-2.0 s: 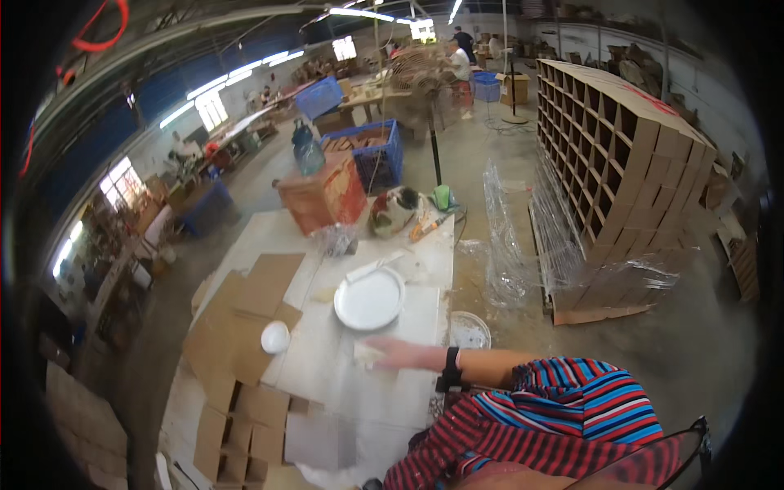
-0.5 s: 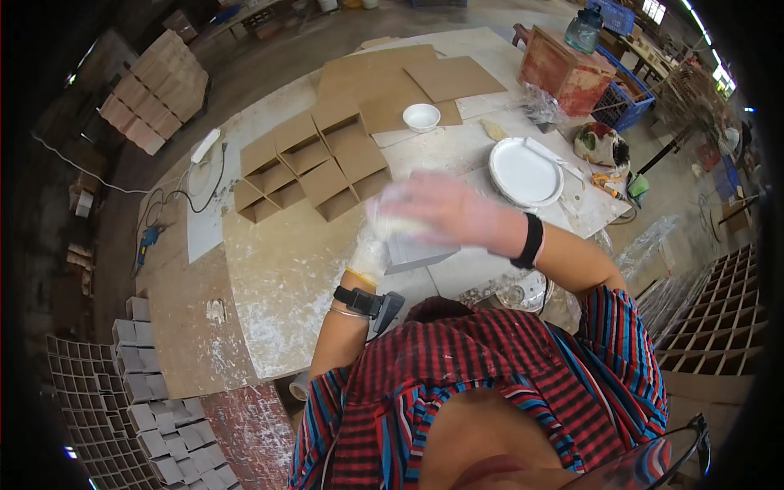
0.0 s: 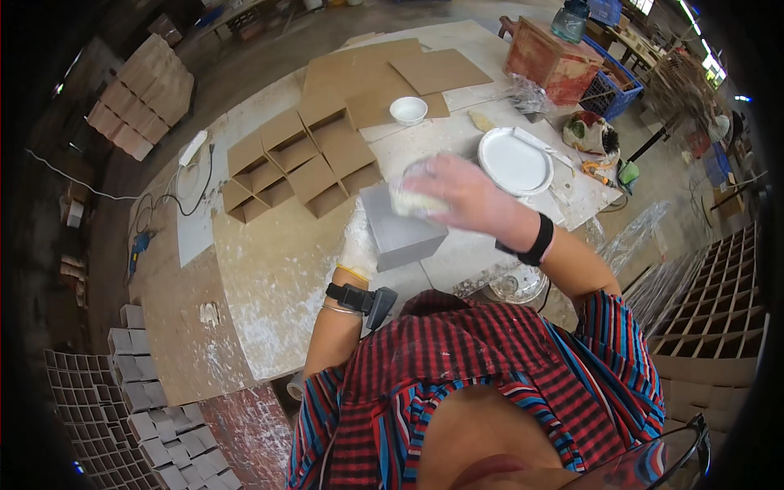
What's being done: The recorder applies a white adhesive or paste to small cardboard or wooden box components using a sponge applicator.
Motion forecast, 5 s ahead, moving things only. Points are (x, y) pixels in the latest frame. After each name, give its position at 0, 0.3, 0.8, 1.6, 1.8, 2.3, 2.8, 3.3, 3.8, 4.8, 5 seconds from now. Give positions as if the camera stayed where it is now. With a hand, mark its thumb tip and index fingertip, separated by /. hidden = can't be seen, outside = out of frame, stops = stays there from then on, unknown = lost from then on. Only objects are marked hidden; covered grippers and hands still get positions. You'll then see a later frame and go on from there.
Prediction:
white-coated square box: (399, 229) (411, 224) (408, 221) (367, 191) (375, 201) (392, 215) (405, 230) (399, 233) (409, 227) (405, 233) (395, 219)
pale yellow sponge: (416, 200) (429, 166) (426, 141) (385, 225) (404, 202) (420, 185) (407, 208) (390, 238) (411, 192) (402, 210) (401, 242)
left hand: (361, 192)/(387, 188) (369, 197)/(393, 194) (372, 211)/(390, 201) (382, 200)/(386, 181) (348, 202)/(374, 188) (358, 202)/(382, 192) (375, 209)/(394, 203) (394, 204)/(407, 203) (376, 198)/(396, 193) (372, 207)/(394, 200) (376, 209)/(396, 202)
right hand: (427, 209)/(400, 181) (426, 194)/(402, 166) (426, 159)/(413, 121) (406, 226)/(379, 201) (420, 216)/(390, 196) (425, 200)/(401, 184) (420, 212)/(394, 197) (410, 228)/(373, 214) (435, 200)/(410, 151) (416, 232)/(389, 185) (410, 244)/(378, 227)

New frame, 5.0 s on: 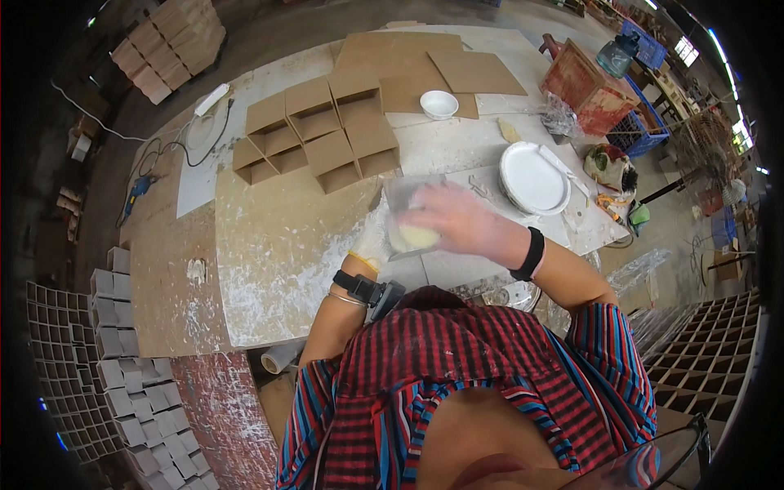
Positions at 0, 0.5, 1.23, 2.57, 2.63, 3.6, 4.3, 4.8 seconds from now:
white-coated square box: (409, 208) (431, 220) (400, 202) (412, 223) (407, 224) (384, 213) (391, 198) (399, 185)
pale yellow sponge: (414, 233) (410, 173) (443, 218) (431, 188) (414, 228) (535, 193) (553, 188) (455, 200)
left hand: (392, 194)/(414, 192) (405, 199)/(419, 198) (368, 178)/(393, 181) (378, 197)/(405, 191) (382, 197)/(407, 192) (375, 228)/(378, 216) (350, 194)/(378, 182) (367, 170)/(394, 161)
right hand: (422, 237)/(395, 213) (413, 192)/(401, 157) (444, 235)/(423, 208) (431, 201)/(417, 171) (425, 235)/(403, 210) (535, 200)/(538, 192) (565, 175)/(554, 172) (458, 208)/(463, 176)

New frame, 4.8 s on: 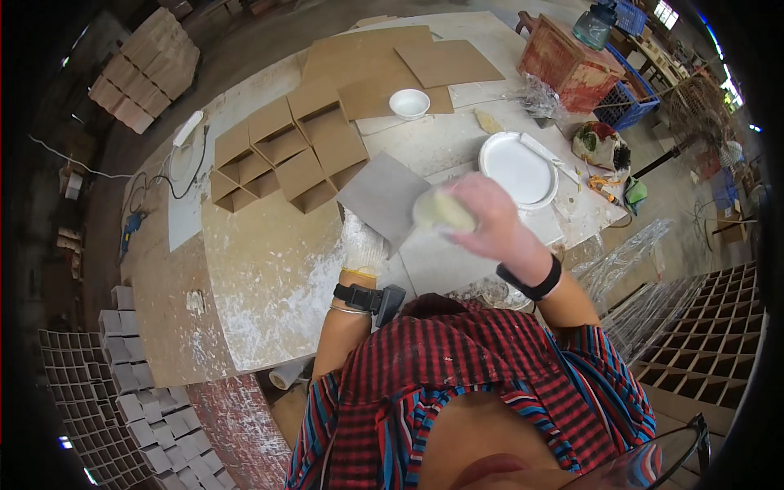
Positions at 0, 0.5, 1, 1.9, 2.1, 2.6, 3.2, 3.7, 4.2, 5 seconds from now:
white-coated square box: (385, 200) (378, 205) (404, 221) (423, 242) (420, 233) (418, 237) (415, 233) (369, 212) (384, 225) (402, 218)
pale yellow sponge: (442, 212) (410, 231) (415, 160) (389, 205) (424, 156) (425, 175) (444, 143) (444, 175) (410, 216) (399, 261)
left hand: (349, 189)/(376, 175) (347, 195)/(375, 180) (369, 196)/(390, 188) (396, 213)/(410, 208) (389, 201)/(412, 204) (388, 212)/(409, 207) (382, 222)/(400, 212) (339, 216)/(361, 202) (353, 216)/(373, 205) (389, 223)/(402, 212)
right hand: (446, 220)/(447, 186) (424, 226)/(410, 199) (416, 182)/(404, 152) (400, 223)/(378, 197) (418, 178)/(414, 143) (427, 199)/(414, 165) (433, 164)/(438, 126) (442, 187)/(443, 144) (420, 227)/(395, 193) (414, 261)/(383, 241)

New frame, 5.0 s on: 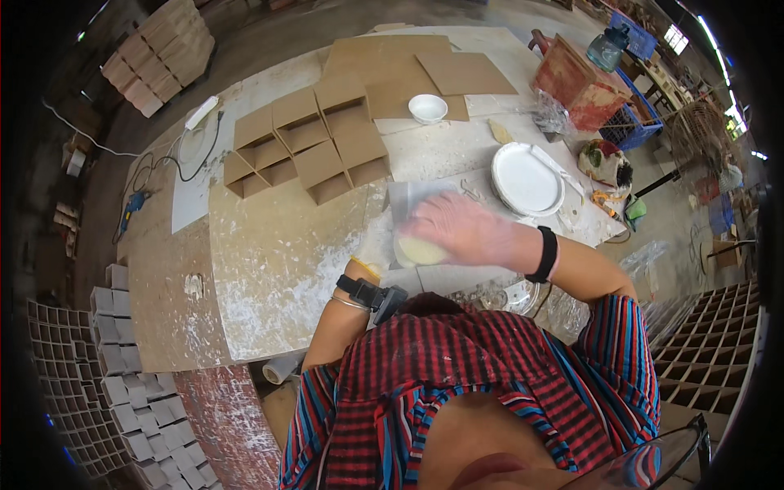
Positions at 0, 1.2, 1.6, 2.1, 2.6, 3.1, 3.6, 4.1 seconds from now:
white-coated square box: (419, 211) (428, 234) (407, 215) (394, 204) (413, 221) (405, 204) (408, 229) (425, 226)
pale yellow sponge: (419, 247) (452, 170) (486, 154) (427, 235) (435, 145) (415, 248) (430, 228) (454, 142)
left hand: (406, 213)/(418, 205) (398, 213)/(419, 210) (372, 207)/(393, 194) (370, 196)/(393, 187) (385, 213)/(402, 203) (381, 203)/(405, 194) (400, 211)/(419, 205) (410, 241)/(419, 233)
right hand: (433, 250)/(407, 225) (450, 194)/(445, 161) (492, 147)/(486, 130) (440, 233)/(421, 203) (435, 163)/(419, 125) (433, 236)/(402, 219) (448, 238)/(418, 212) (450, 158)/(448, 122)

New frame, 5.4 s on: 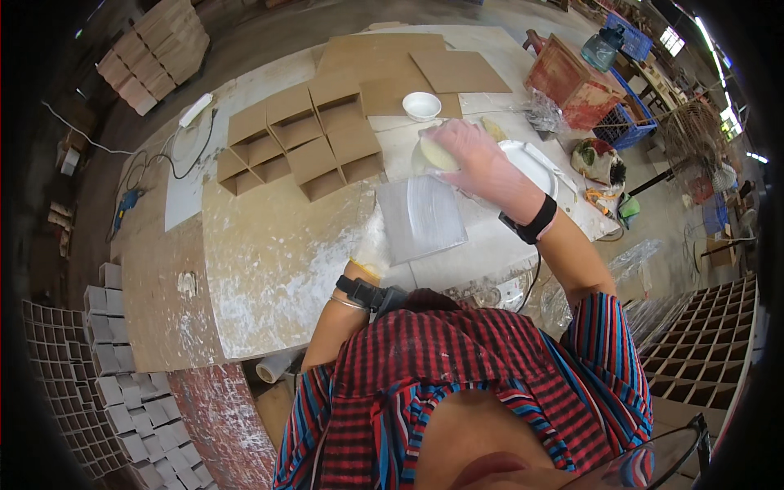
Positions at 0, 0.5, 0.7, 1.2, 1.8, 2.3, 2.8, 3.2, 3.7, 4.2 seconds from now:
white-coated square box: (420, 218) (432, 226) (412, 225) (387, 228) (383, 243) (353, 240) (359, 286) (322, 280) (288, 317) (254, 353)
pale yellow sponge: (434, 153) (421, 157) (402, 239) (422, 241) (378, 221) (412, 180) (337, 286) (318, 220) (279, 317) (195, 336)
left hand: (383, 195)/(409, 191) (401, 199)/(420, 194) (398, 199)/(416, 196) (358, 202)/(387, 200) (350, 218)/(374, 212) (320, 234)/(340, 222) (334, 276)/(347, 261) (334, 313)/(328, 293) (294, 326)/(282, 304) (245, 364)/(242, 348)
right hand: (432, 184)/(418, 148) (418, 186)/(403, 149) (416, 236)/(390, 205) (437, 250)/(413, 215) (388, 230)/(363, 202) (407, 191)/(410, 154) (346, 271)/(316, 280) (323, 235)/(300, 197) (305, 320)/(255, 314) (214, 345)/(182, 338)

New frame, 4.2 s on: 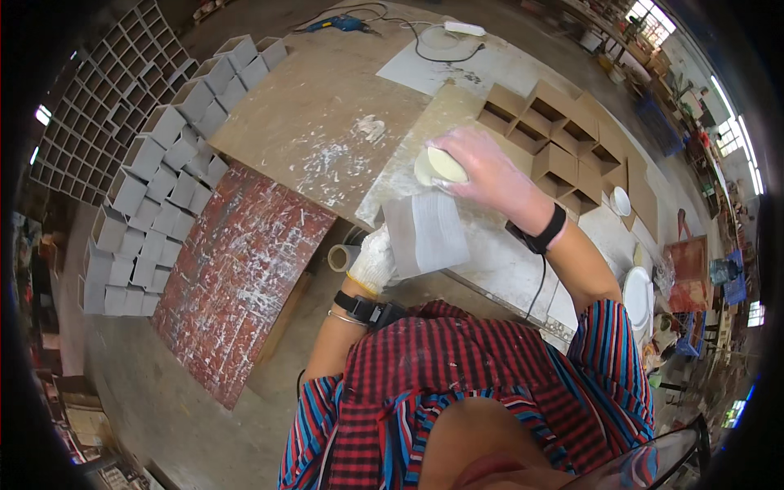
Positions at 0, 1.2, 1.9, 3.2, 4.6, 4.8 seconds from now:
white-coated square box: (425, 234) (272, 216) (290, 188) (233, 167) (262, 16) (263, 17)
pale yellow sponge: (439, 168) (352, 135) (247, 117) (339, 156) (379, 139) (370, 121)
left hand: (406, 234)/(414, 219) (297, 242)/(286, 210) (301, 222)/(302, 181) (214, 156)/(232, 151) outside/(275, 3) outside/(271, 7)
right hand: (441, 193)/(427, 155) (354, 150)/(345, 112) (261, 133)/(231, 108) (339, 160)/(345, 139) (376, 129)/(391, 134) (364, 111)/(380, 122)

